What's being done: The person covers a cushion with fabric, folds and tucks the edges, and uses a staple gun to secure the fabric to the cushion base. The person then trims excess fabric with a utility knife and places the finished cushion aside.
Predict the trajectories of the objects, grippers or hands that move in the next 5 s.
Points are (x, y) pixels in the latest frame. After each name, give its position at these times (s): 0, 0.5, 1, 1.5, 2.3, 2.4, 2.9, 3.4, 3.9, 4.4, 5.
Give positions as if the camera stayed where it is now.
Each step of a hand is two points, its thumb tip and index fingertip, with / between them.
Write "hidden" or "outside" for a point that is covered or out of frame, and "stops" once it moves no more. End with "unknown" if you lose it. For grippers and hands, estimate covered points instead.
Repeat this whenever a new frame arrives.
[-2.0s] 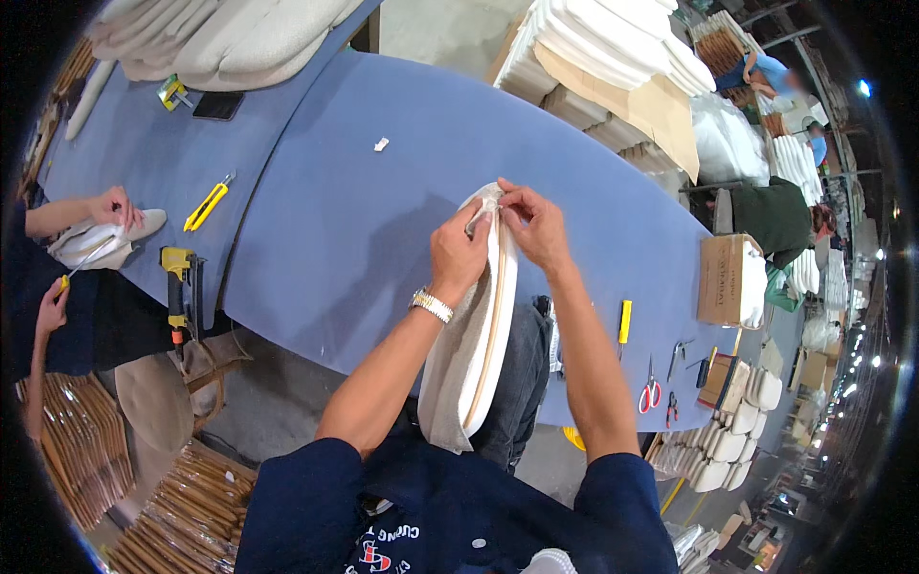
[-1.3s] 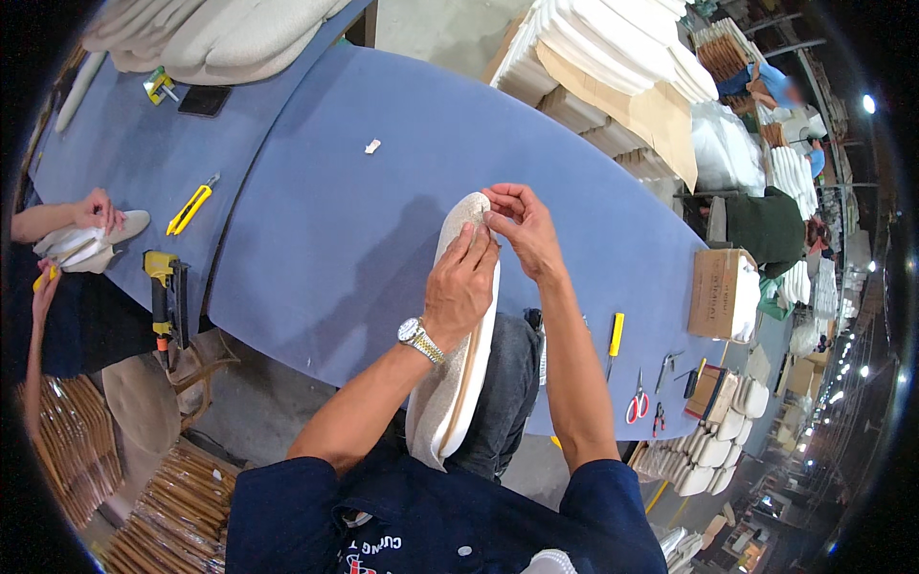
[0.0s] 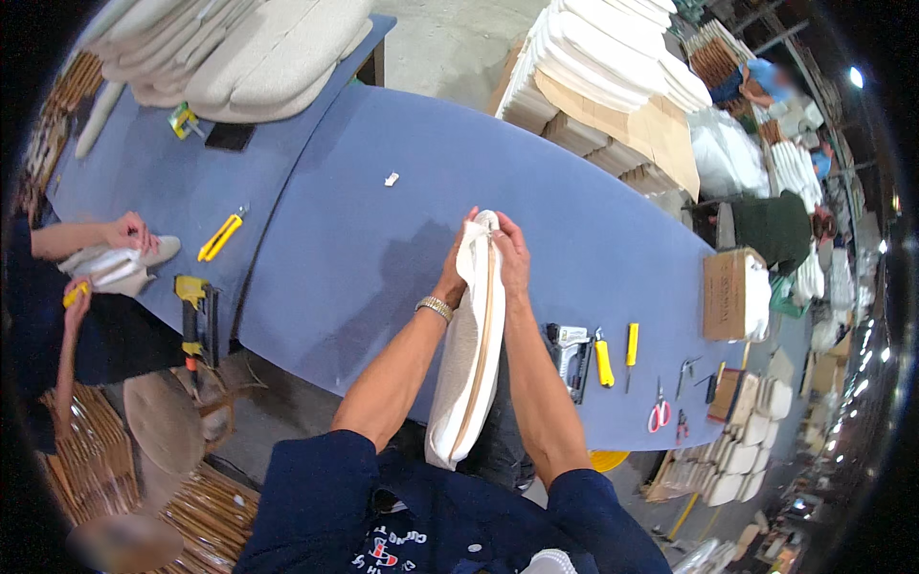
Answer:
cushion with beige fabric cover: (470, 339) (411, 418) (417, 413) (427, 420) (438, 417) (440, 421) (429, 405) (433, 404) (435, 408) (413, 360) (372, 283)
left hand: (469, 229)/(472, 209) (460, 322)/(478, 330) (470, 345)/(477, 318) (473, 381)/(481, 328) unknown
right hand: (493, 230)/(493, 214) (478, 363)/(495, 336) (474, 357)/(489, 331) (475, 365)/(490, 342) (490, 360)/(499, 336) (489, 359)/(499, 336) (495, 357)/(504, 337) (496, 357)/(504, 334) (485, 345)/(495, 327) (473, 351)/(473, 335) (433, 364)/(438, 345)

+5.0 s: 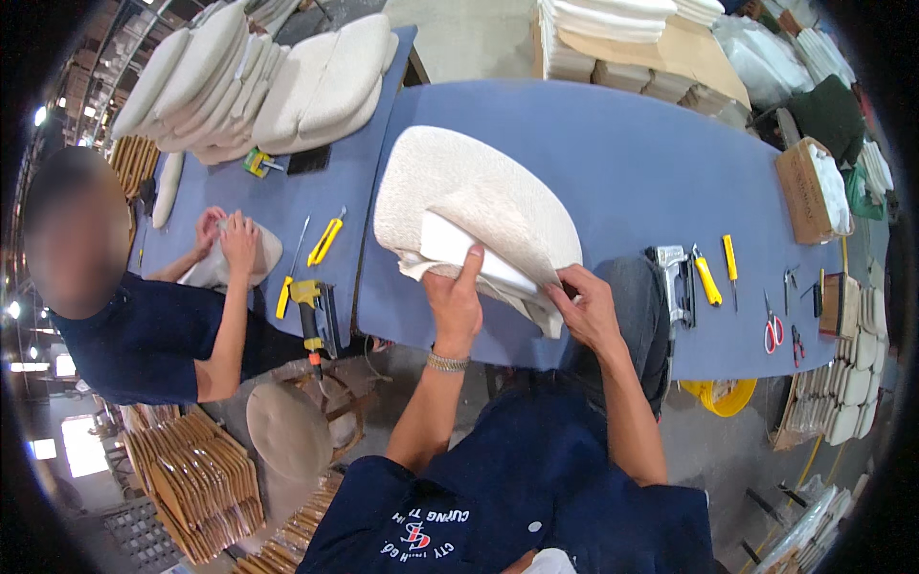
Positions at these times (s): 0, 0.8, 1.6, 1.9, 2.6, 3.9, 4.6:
cushion with beige fabric cover: (477, 222) (493, 271) (503, 279) (525, 293) (536, 312) (557, 266) (602, 278)
left hand: (479, 248)/(463, 230) (390, 282)/(402, 277) (410, 306)/(420, 303) (472, 350)/(487, 353) (466, 273)/(453, 252) (538, 317)/(487, 272) (567, 342)/(545, 292)
right hand: (548, 290)/(549, 272) (576, 287)/(575, 285) (583, 293)/(580, 304) (609, 274)/(604, 284) (602, 277)/(615, 272) (606, 299)/(585, 316) (618, 312)/(575, 320)

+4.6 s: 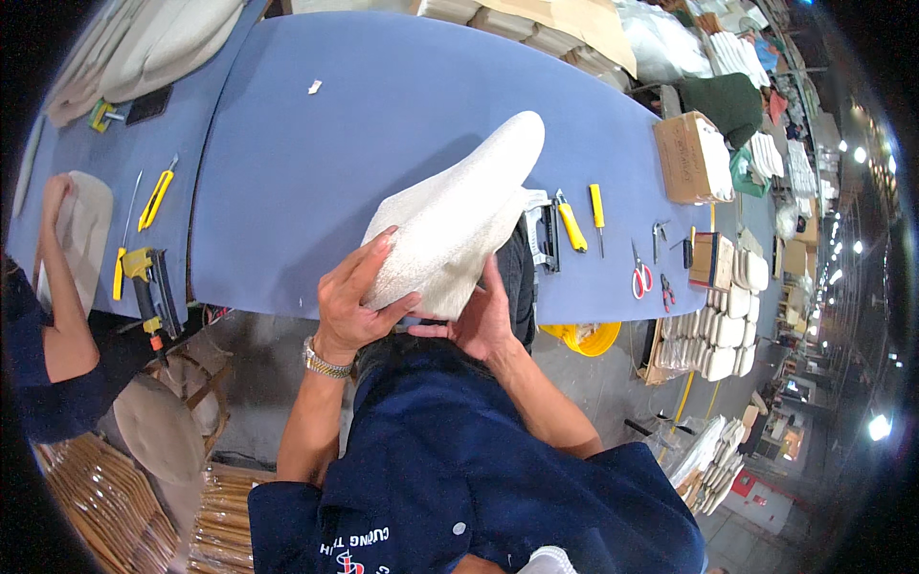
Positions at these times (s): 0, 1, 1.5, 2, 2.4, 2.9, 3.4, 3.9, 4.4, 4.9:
cushion with beige fabric cover: (457, 218) (378, 197) (365, 196) (353, 177) (333, 164) (337, 161) (346, 163) (369, 175) (380, 174) (368, 185)
silver pneumatic staple gun: (541, 227) (541, 227) (541, 227) (541, 227) (541, 227) (541, 227) (541, 227) (541, 227) (542, 215) (517, 223)
left hand: (420, 293)/(389, 235) (379, 296)/(334, 261) (350, 285)/(314, 251) (335, 279)/(309, 245) (323, 271)/(304, 241) (310, 272)/(289, 249) (317, 258)/(292, 247) (332, 268)/(300, 249) (338, 271)/(306, 251) (346, 270)/(308, 246)
right hand: (476, 257)/(425, 267) (347, 250)/(365, 273) (334, 238)/(370, 259) (324, 228)/(356, 249) (312, 222)/(332, 248) (312, 241)/(319, 255) (322, 252)/(323, 263) (388, 246)/(386, 255) (532, 232)/(553, 210) (498, 256)/(502, 232)

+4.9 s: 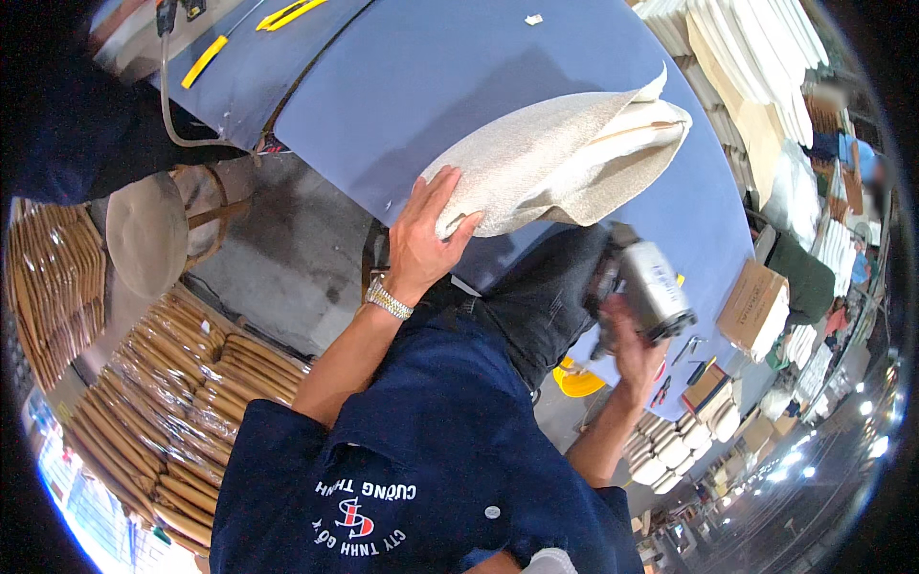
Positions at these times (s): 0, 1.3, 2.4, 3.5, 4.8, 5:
cushion with beige fabric cover: (557, 161) (557, 157) (560, 139) (568, 186) (537, 287) (539, 289)
silver pneumatic staple gun: (643, 287) (502, 252) (622, 305) (638, 311) stops
left hand: (478, 217)/(459, 168) (453, 226)/(456, 163) (448, 207)/(438, 158) (469, 275)/(482, 219) (586, 258)/(587, 227) (583, 264)/(589, 228)
right hand: (613, 302)/(626, 283) (493, 279)/(495, 235) (600, 314)/(622, 307) (649, 161)/(648, 171) (581, 279)/(572, 288) (582, 280)/(571, 285)

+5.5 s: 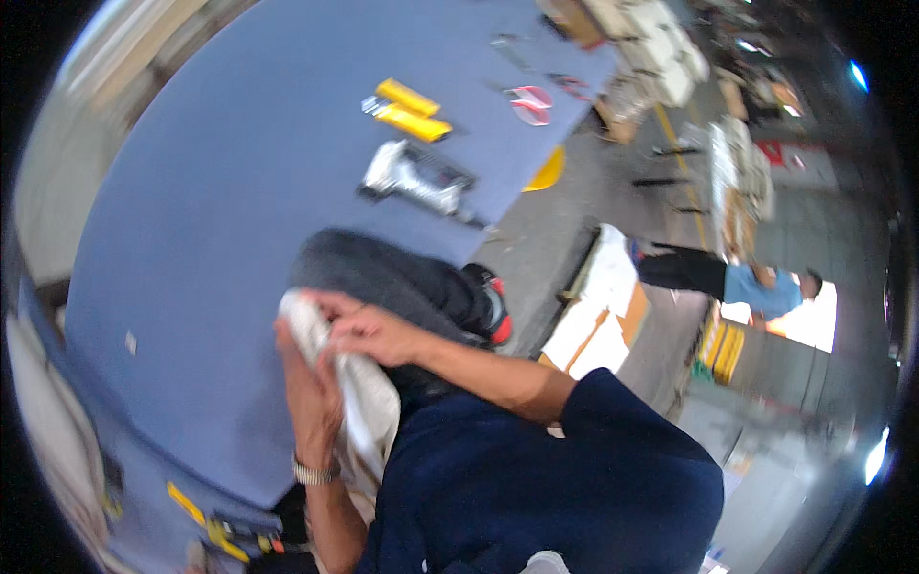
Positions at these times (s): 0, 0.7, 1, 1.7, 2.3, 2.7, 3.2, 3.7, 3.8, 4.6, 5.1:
cushion with beige fabric cover: (349, 395) (352, 380) (348, 383) (347, 386) (334, 394) (327, 391) (324, 386) (340, 409) (333, 411) (336, 401) (336, 400)
silver pneumatic staple gun: (421, 179) (421, 178) (389, 166) (381, 342) (383, 348) (390, 356) (377, 346) (345, 331) (342, 326) (377, 331) (382, 338)
left hand: (322, 352)/(283, 322) (317, 346)/(278, 318) (316, 339)/(276, 311) (333, 338)/(284, 311) (338, 348)/(289, 314) (339, 350)/(289, 315) (343, 360)/(282, 315) (332, 355)/(267, 307) (326, 357)/(270, 308) (338, 358)/(281, 332) (331, 356)/(278, 330)
right hand: (333, 350)/(334, 356) (401, 206)/(405, 165) (396, 198)/(400, 166) (400, 365)/(373, 326) (407, 370)/(376, 335) (406, 377)/(373, 337) (390, 372)/(360, 334) (367, 352)/(338, 321) (365, 349)/(337, 316) (398, 357)/(369, 325) (395, 366)/(371, 336)

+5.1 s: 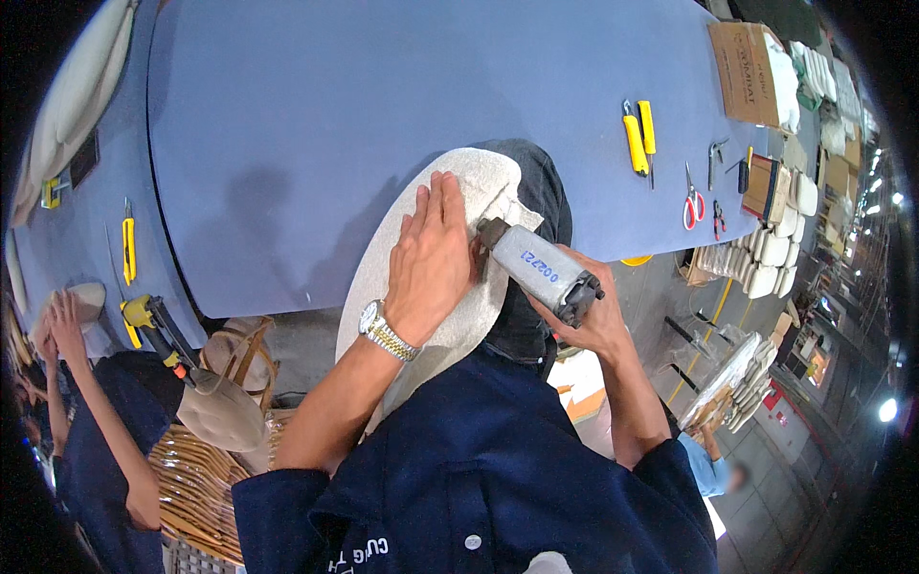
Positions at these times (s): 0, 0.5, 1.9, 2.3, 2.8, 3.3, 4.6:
cushion with beige fabric cover: (431, 280) (426, 285) (425, 288) (427, 287) (425, 285) (424, 286) (451, 236)
silver pneumatic staple gun: (540, 268) (531, 263) (533, 265) (532, 272) (522, 282) (524, 289) (557, 174)
left hand: (463, 241)/(444, 177) (468, 243)/(455, 171) (465, 252)/(432, 193) (457, 252)/(432, 190) (448, 259)/(430, 193) (444, 260)/(428, 194) (479, 171)/(452, 120)
right hand: (529, 299)/(532, 260) (522, 292)/(524, 251) (519, 299)/(519, 260) (519, 308)/(524, 269) (519, 320)/(518, 275) (508, 317)/(511, 281) (533, 201)/(536, 171)

